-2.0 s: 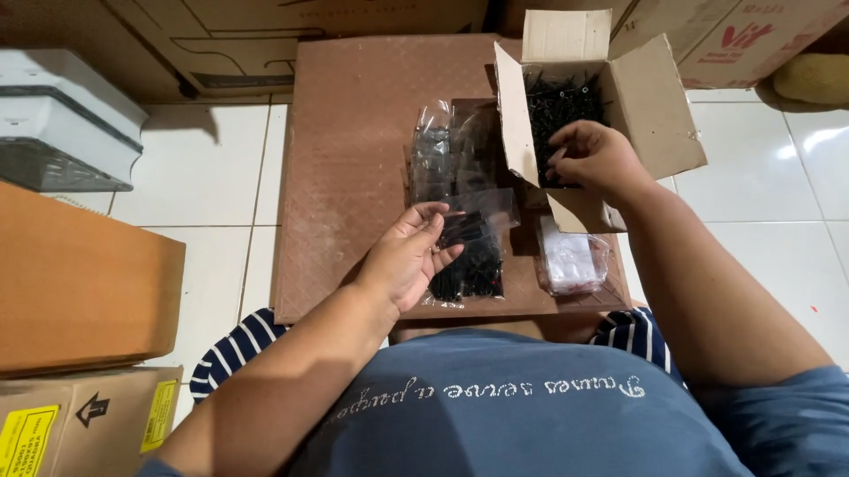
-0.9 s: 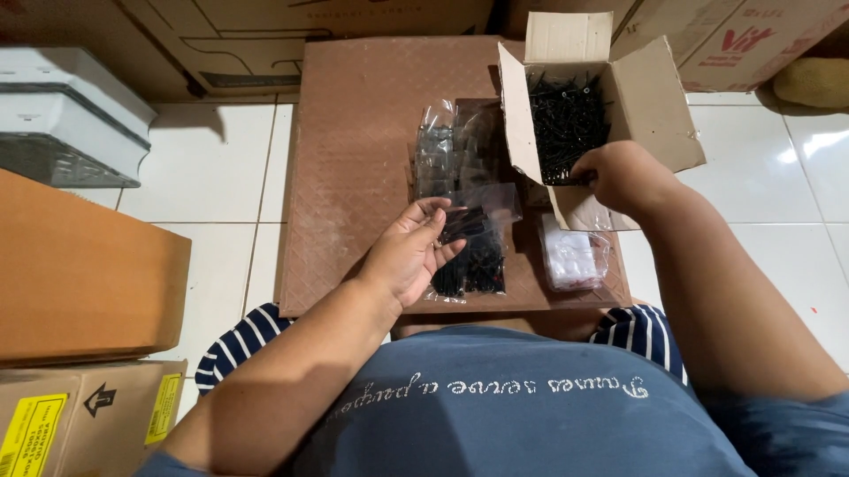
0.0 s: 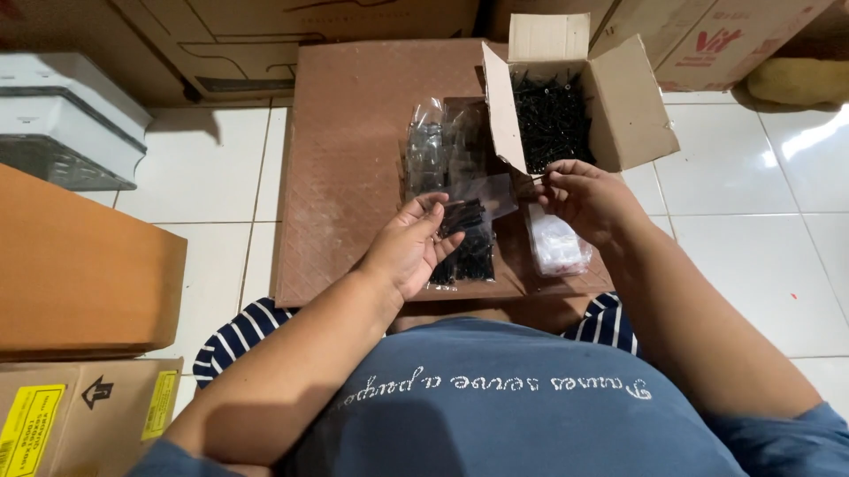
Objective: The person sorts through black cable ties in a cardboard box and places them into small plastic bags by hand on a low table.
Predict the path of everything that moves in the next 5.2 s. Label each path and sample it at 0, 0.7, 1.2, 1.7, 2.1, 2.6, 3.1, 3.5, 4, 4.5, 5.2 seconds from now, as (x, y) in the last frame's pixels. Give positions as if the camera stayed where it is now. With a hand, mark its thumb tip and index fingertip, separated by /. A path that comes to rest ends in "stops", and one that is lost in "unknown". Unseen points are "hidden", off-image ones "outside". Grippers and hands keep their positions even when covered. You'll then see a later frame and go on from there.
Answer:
small clear bag of black ties: (472, 209) (481, 213) (489, 218) (493, 222) (489, 220) (483, 220) (481, 218) (483, 216) (487, 218) (480, 224) (448, 191)
few black cable ties: (541, 179) (523, 199) (500, 202) hidden hidden hidden hidden hidden hidden hidden hidden
black cable tie: hidden hidden hidden hidden hidden hidden hidden (600, 224) (526, 195) hidden hidden
left hand: (438, 203)/(442, 199) (446, 209)/(449, 203) (460, 213)/(465, 207) (462, 212)/(467, 204) (455, 211)/(459, 204) (449, 212)/(452, 204) (448, 211)/(450, 204) (451, 213)/(452, 204) (454, 212)/(457, 205) (463, 214)/(464, 206) (420, 193)/(417, 187)
right hand: (553, 175)/(550, 168) (519, 211)/(523, 194) (519, 210)/(520, 198) (553, 221)/(553, 217) (546, 347)/(537, 337) (522, 335)/(525, 329) (544, 332)/(528, 315) (607, 245)/(599, 215) (526, 200)/(542, 187) (491, 225)/(498, 205) (572, 137)/(566, 124)

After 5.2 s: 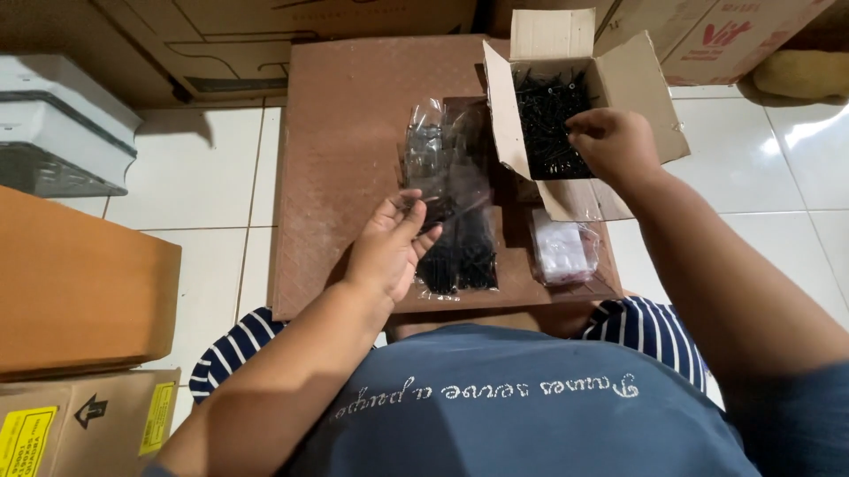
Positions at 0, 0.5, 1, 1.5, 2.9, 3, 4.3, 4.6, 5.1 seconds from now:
small clear bag of black ties: (447, 200) (437, 197) (441, 197) (447, 197) (476, 222) (477, 222) (488, 224) stops
few black cable ties: hidden hidden (573, 131) (569, 135) (501, 210) (502, 211) (558, 182) (554, 193) (531, 203)
left hand: (419, 203)/(415, 196) (407, 199)/(405, 193) (413, 199)/(410, 193) (415, 199)/(412, 193) (448, 217)/(446, 208) (450, 219)/(448, 210) (461, 222)/(459, 211) stops
right hand: (576, 140)/(569, 126) (567, 146)/(570, 126) (575, 129)/(570, 124) (572, 135)/(568, 123) (517, 210)/(520, 191) (518, 214)/(520, 193) (549, 199)/(557, 172) (546, 206)/(560, 172) (547, 196)/(565, 188)

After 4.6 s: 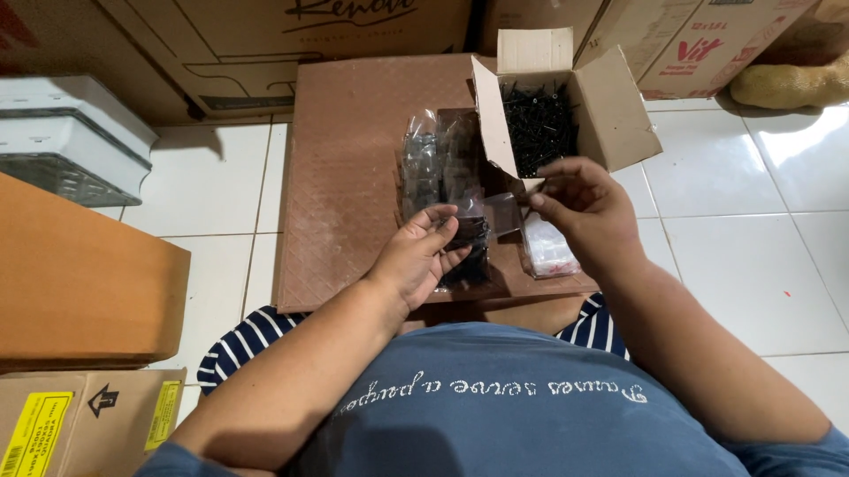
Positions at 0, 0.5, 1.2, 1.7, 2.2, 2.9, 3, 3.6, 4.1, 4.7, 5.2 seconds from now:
small clear bag of black ties: (479, 221) (480, 222) (476, 222) (478, 226) (468, 227) (418, 209) (397, 188) (386, 153) (397, 140) (386, 140) (386, 140)
few black cable ties: (535, 189) (514, 198) hidden hidden hidden hidden hidden hidden hidden hidden hidden
left hand: (454, 219)/(454, 210) (456, 219)/(455, 212) (454, 218)/(453, 211) (479, 251)/(471, 224) (479, 247)/(467, 232) (433, 224)/(420, 207) (410, 198)/(399, 188) (391, 156)/(382, 150) (399, 152)/(391, 141) (409, 199)/(412, 182) (437, 285)/(442, 266)
right hand: (528, 201)/(539, 171) (528, 192)/(544, 184) (512, 209)/(514, 199) (498, 218)/(494, 210) (478, 235)/(477, 203) (514, 239)/(512, 205) (529, 229)/(530, 196) (561, 226)/(563, 207) (558, 211)/(564, 188) (571, 260)/(561, 253) (547, 255)/(543, 240)

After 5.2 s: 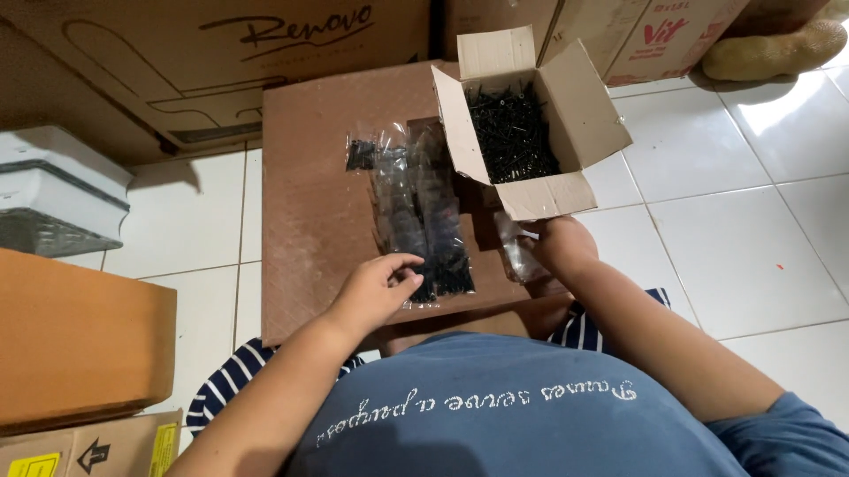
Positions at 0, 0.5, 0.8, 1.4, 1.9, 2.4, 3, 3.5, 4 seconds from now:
small clear plastic bag: hidden (517, 235) (485, 240) (446, 254) (445, 246) (417, 255) (398, 247) (403, 252) (420, 247)
small clear plastic bag: hidden hidden hidden hidden hidden (479, 242) (499, 235) (495, 248) (472, 252)
left hand: (418, 281)/(421, 262) (426, 282)/(430, 265) (451, 275)/(450, 251) (441, 257)/(447, 241) (442, 253)/(441, 232) (401, 232)/(402, 232) (374, 226)/(379, 224) (386, 231)/(389, 228) (399, 235)/(401, 231)
right hand: (527, 241)/(522, 227) (521, 222)/(526, 214) (494, 245)/(492, 233) (463, 257)/(460, 234) (462, 262)/(461, 239) (478, 241)/(483, 236) (516, 236)/(515, 232) (501, 234)/(510, 230) (456, 248)/(454, 232)

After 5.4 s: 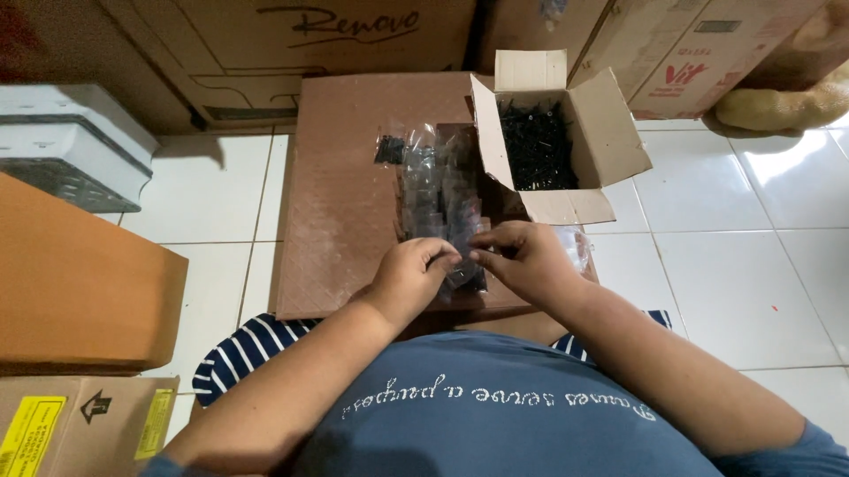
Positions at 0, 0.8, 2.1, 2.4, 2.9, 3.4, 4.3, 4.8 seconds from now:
small clear plastic bag: (463, 260) (455, 269) (456, 262) (458, 263) (444, 253) (447, 251) (442, 258) (446, 259)
left hand: (456, 254)/(459, 255) (470, 301)/(477, 245) (449, 282)/(447, 269) (450, 283)/(445, 269) (444, 270)/(439, 256) stops
right hand: (473, 256)/(469, 245) (478, 282)/(466, 280) (524, 239)/(524, 195) (521, 246)/(523, 203) (531, 196)/(533, 173) (531, 197)/(528, 187) (530, 191)/(533, 185) (550, 167)/(547, 164)

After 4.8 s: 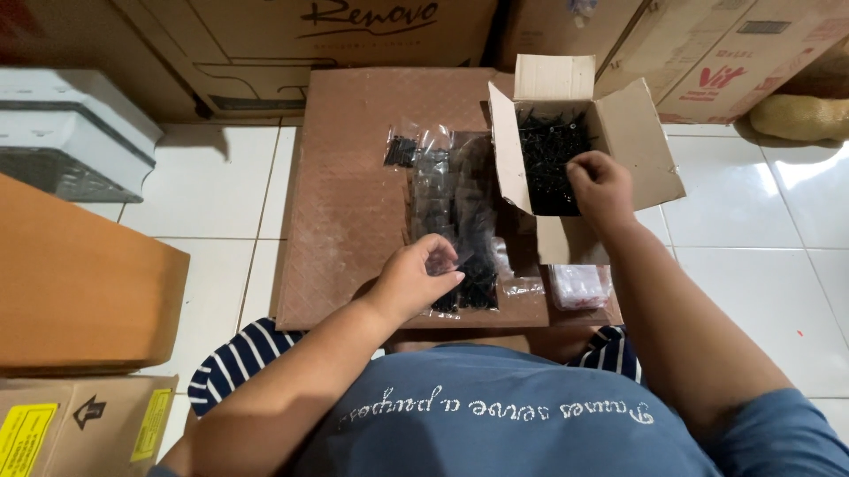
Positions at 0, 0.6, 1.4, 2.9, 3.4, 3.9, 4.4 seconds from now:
small clear plastic bag: (458, 262) (464, 265) (473, 265) (479, 267) (480, 252) (478, 237) (473, 236)
black cable tie: (570, 167) (484, 243) hidden (479, 268) (475, 257) (472, 247) (472, 244)
left hand: (458, 278)/(454, 260) (470, 288)/(471, 263) (475, 290)/(481, 262) (477, 298)/(481, 258) (463, 267)/(477, 252) (460, 252)/(471, 230) (458, 253)/(467, 231)
right hand: (572, 168)/(568, 165) (508, 241)/(504, 229) (508, 242)/(502, 231) (487, 274)/(495, 264) (494, 247)/(500, 244) (564, 166)/(577, 141) (569, 161)/(567, 152)

